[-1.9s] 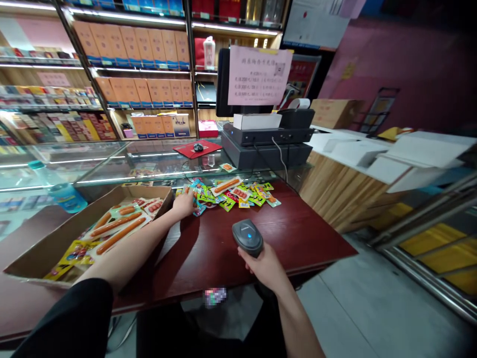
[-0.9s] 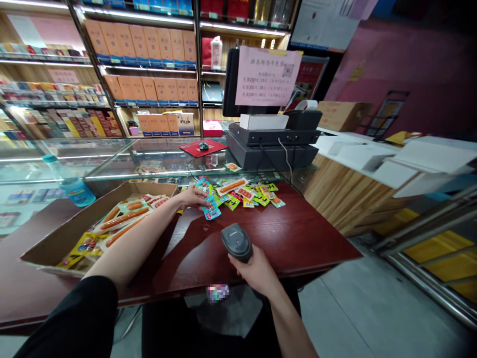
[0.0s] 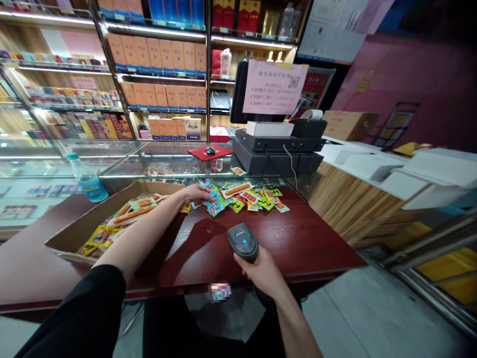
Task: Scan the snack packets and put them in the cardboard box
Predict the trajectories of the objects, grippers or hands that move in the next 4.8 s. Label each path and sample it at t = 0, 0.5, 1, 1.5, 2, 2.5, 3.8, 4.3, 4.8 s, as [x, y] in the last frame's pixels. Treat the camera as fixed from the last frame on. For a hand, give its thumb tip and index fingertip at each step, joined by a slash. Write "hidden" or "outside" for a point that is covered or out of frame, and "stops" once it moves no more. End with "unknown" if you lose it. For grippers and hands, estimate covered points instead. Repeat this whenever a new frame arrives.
dark gray barcode scanner: [243, 242] [228, 238] [234, 238] [249, 238] [247, 235] [246, 236] [231, 231] [240, 233] [257, 236]
small green snack packet: hidden hidden [213, 210] [217, 207] [219, 211] [222, 205] [127, 201] hidden hidden
left hand: [216, 201]/[212, 194] [145, 192]/[145, 189] [185, 198]/[183, 197] [218, 206]/[216, 203] [218, 213]/[215, 208] [223, 208]/[220, 204] [131, 190]/[129, 189] [174, 191]/[173, 191] [225, 200]/[221, 199]
right hand: [235, 254]/[237, 252] [220, 252]/[224, 254] [226, 250]/[230, 252] [241, 248]/[244, 250] [238, 245]/[242, 249] [239, 245]/[239, 246] [222, 244]/[228, 248] [231, 244]/[236, 246] [249, 246]/[251, 249]

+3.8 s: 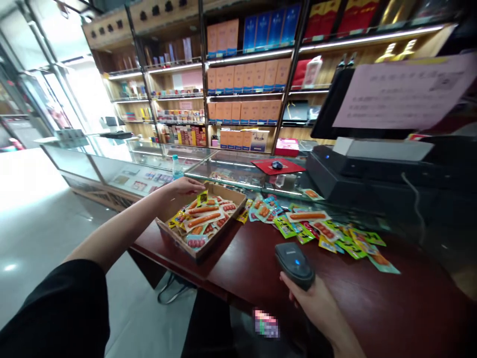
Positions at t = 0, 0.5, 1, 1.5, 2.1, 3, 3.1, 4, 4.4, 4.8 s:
dark gray barcode scanner: [294, 264] [307, 270] [334, 287] [326, 286] [329, 289] [330, 289] [331, 289] [296, 266] [332, 284] [382, 314]
small green snack packet: [285, 227] [285, 227] [285, 227] [287, 232] [302, 236] [302, 236] [303, 236] hidden hidden hidden
left hand: [207, 190]/[205, 188] [240, 200]/[237, 199] [289, 224]/[283, 221] [286, 231]/[285, 222] [298, 238]/[294, 231] stops
right hand: [281, 273]/[286, 280] [293, 279]/[298, 285] [318, 294]/[320, 299] [314, 292]/[314, 295] [314, 296]/[314, 292] [315, 296]/[319, 303] [315, 296]/[319, 303] [283, 276]/[286, 281] [317, 291]/[319, 296] [359, 313]/[358, 315]

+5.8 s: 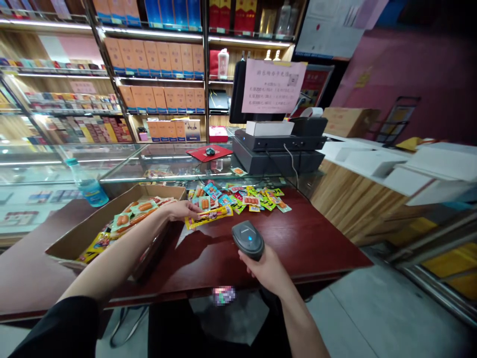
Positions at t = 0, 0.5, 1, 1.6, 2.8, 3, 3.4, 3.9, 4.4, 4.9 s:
dark gray barcode scanner: [247, 240] [248, 240] [234, 238] [242, 236] [267, 241] [251, 241] [236, 241] [237, 241] [221, 240] [234, 237]
long yellow-backed sausage packet: [209, 216] [210, 217] [170, 196] [141, 224] [141, 224] [141, 224] [141, 224] [141, 224] [141, 224] hidden
small yellow snack packet: hidden hidden hidden hidden [232, 214] [219, 219] [210, 217] [209, 217] [155, 198] hidden
left hand: [203, 221]/[205, 218] [202, 223]/[205, 219] [164, 205]/[166, 200] [175, 204]/[175, 202] [233, 219]/[228, 214] [220, 221]/[214, 217] [211, 219]/[204, 212] [211, 219]/[205, 212] [155, 201]/[148, 199] [185, 201]/[180, 200]
right hand: [239, 251]/[243, 252] [240, 252]/[244, 253] [226, 252]/[231, 253] [234, 248]/[238, 251] [258, 252]/[259, 251] [243, 253]/[244, 251] [228, 254]/[229, 251] [229, 254]/[231, 252] [213, 255]/[219, 257] [227, 251]/[230, 251]

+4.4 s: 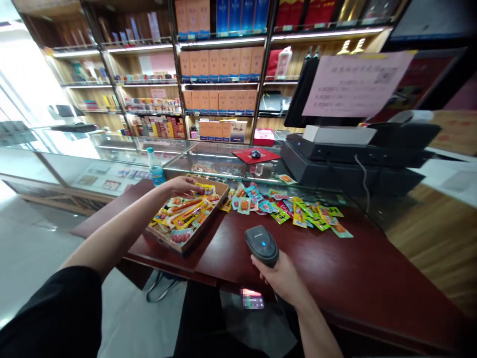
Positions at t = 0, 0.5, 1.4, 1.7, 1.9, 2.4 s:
dark gray barcode scanner: [262, 245] [276, 246] [328, 266] [326, 267] [316, 265] [268, 250]
small green snack packet: [279, 216] [279, 216] [279, 216] [279, 217] [277, 211] [243, 213]
left hand: [206, 192]/[200, 189] [231, 198]/[225, 196] [279, 220]/[288, 215] [280, 217]/[285, 215] [275, 212]/[280, 208] [246, 212]/[239, 208]
right hand: [252, 256]/[257, 260] [267, 257]/[269, 258] [315, 271]/[314, 271] [314, 273]/[311, 272] [304, 273]/[304, 272] [259, 262]/[260, 259]

